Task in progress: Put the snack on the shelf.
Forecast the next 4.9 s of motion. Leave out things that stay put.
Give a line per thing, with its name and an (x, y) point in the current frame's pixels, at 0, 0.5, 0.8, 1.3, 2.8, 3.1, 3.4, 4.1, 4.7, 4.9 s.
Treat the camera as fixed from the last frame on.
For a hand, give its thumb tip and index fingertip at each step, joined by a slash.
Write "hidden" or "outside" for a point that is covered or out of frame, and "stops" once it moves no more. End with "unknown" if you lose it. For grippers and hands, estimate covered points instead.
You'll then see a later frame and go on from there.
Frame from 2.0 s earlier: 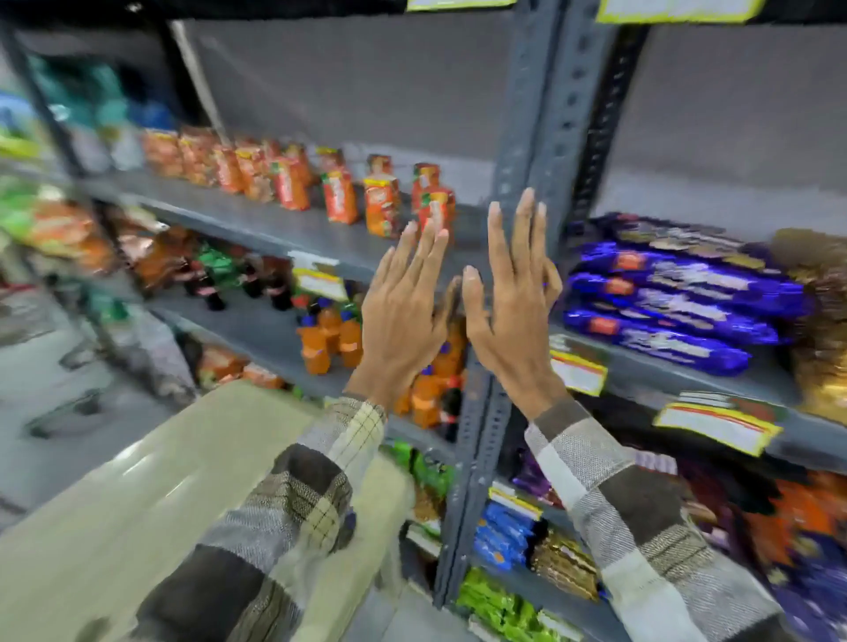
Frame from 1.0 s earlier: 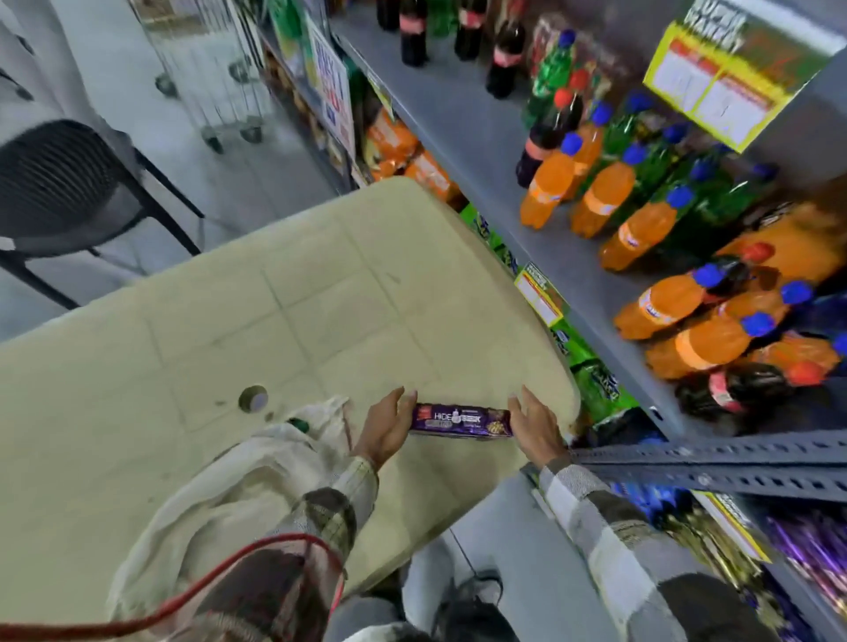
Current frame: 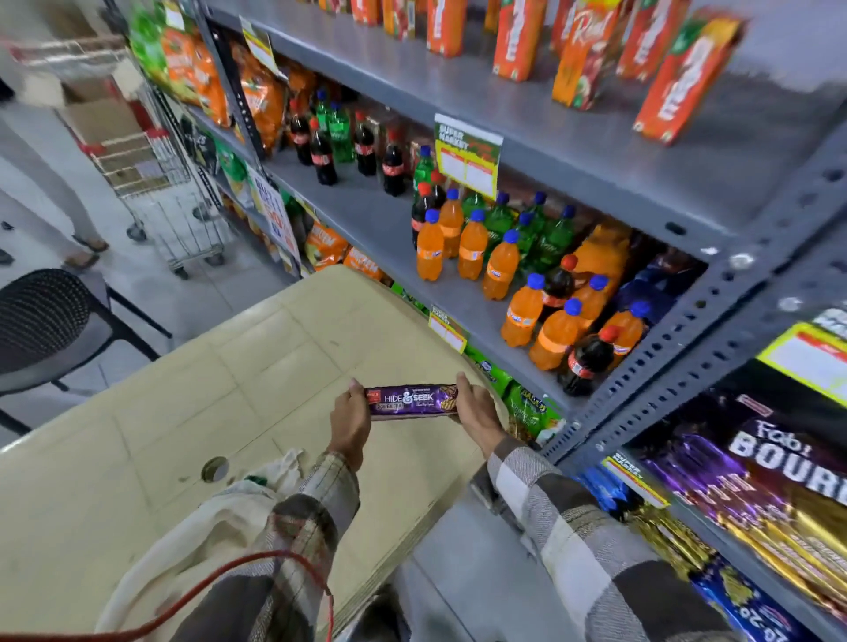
purple Hide & Seek biscuit pack: (412, 400) (440, 370) (498, 373) outside hidden hidden hidden hidden hidden hidden
left hand: (353, 378)/(374, 403) (363, 340)/(389, 363) (407, 319)/(433, 342) outside unknown
right hand: (460, 372)/(453, 407) (517, 350)/(525, 405) (617, 383)/(586, 452) unknown

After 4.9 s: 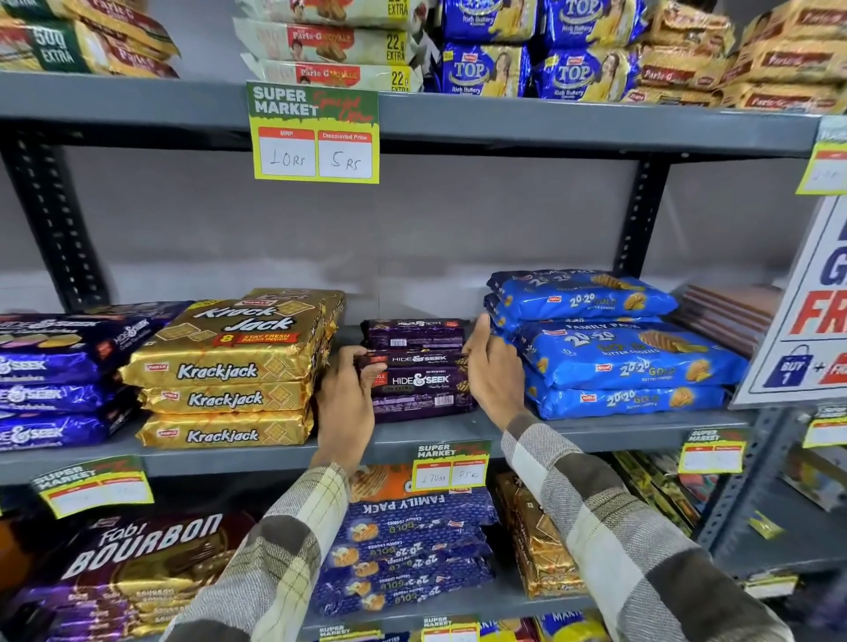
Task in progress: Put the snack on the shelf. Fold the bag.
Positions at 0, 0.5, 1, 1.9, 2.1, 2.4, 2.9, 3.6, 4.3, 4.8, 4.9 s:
left hand: (375, 363)/(366, 355) (384, 360)/(368, 334) (411, 348)/(380, 307) unknown
right hand: (482, 315)/(463, 358) (482, 319)/(465, 348) (444, 324)/(450, 298) outside unknown

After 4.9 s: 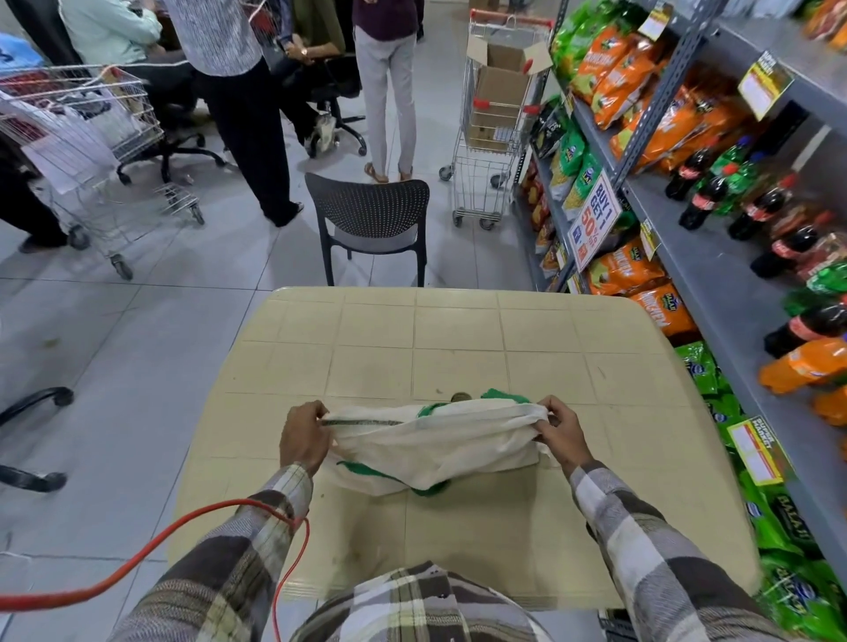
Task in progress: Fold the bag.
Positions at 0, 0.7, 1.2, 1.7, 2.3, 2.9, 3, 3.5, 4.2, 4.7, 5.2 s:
cream cloth bag with green handles: (434, 443) (432, 449) (424, 263) (422, 285) (431, 405) (431, 402) (430, 403) (435, 465) (440, 405) (444, 405) (407, 396)
left hand: (313, 433)/(328, 427) (337, 424)/(323, 426) (299, 190)/(307, 193) (297, 313)/(309, 291) (317, 486)/(323, 470) (317, 485)/(314, 485) (306, 496)/(308, 486) (296, 596)/(314, 575) (335, 372)/(336, 376) (391, 404)/(400, 383) (397, 406)/(403, 396)
right hand: (533, 419)/(540, 419) (544, 426)/(545, 419) (541, 216)/(533, 208) (548, 320)/(543, 298) (530, 473)/(535, 465) (538, 466)/(538, 455) (550, 481)/(544, 463) (567, 571)/(542, 560) (533, 371)/(541, 380) (515, 380)/(536, 383) (451, 360)/(455, 344)

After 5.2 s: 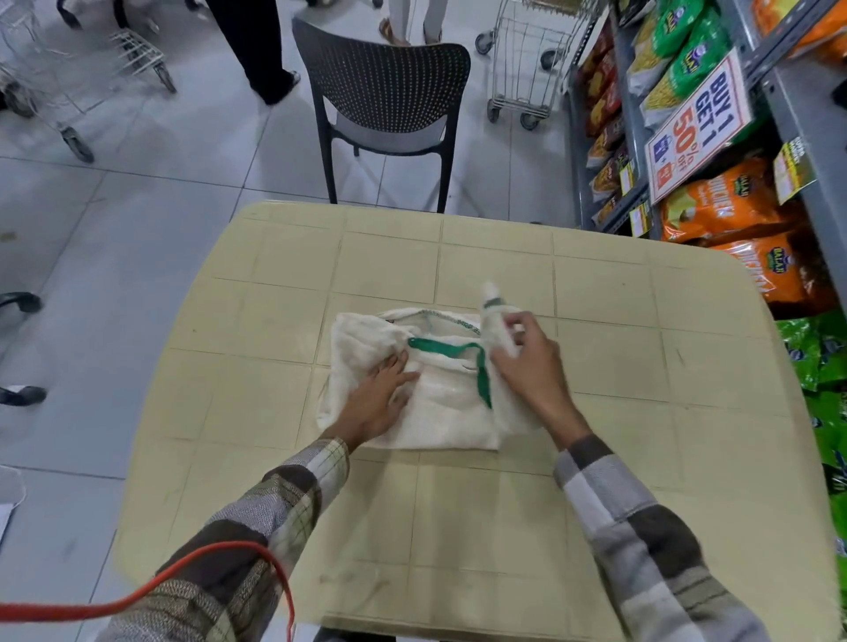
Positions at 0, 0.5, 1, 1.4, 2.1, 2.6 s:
cream cloth bag with green handles: (423, 380) (394, 385) (388, 380) (418, 360) (435, 288) (440, 261)
left hand: (409, 390)/(418, 374) (331, 365)/(325, 359) (424, 415)/(390, 401) (389, 370)/(400, 341) (421, 309)/(423, 284) (426, 282)/(430, 258)
right hand: (494, 348)/(502, 323) (381, 385)/(362, 375) (425, 387)/(404, 371) (413, 410)/(432, 374) (432, 318)/(451, 286) (438, 296)/(455, 267)

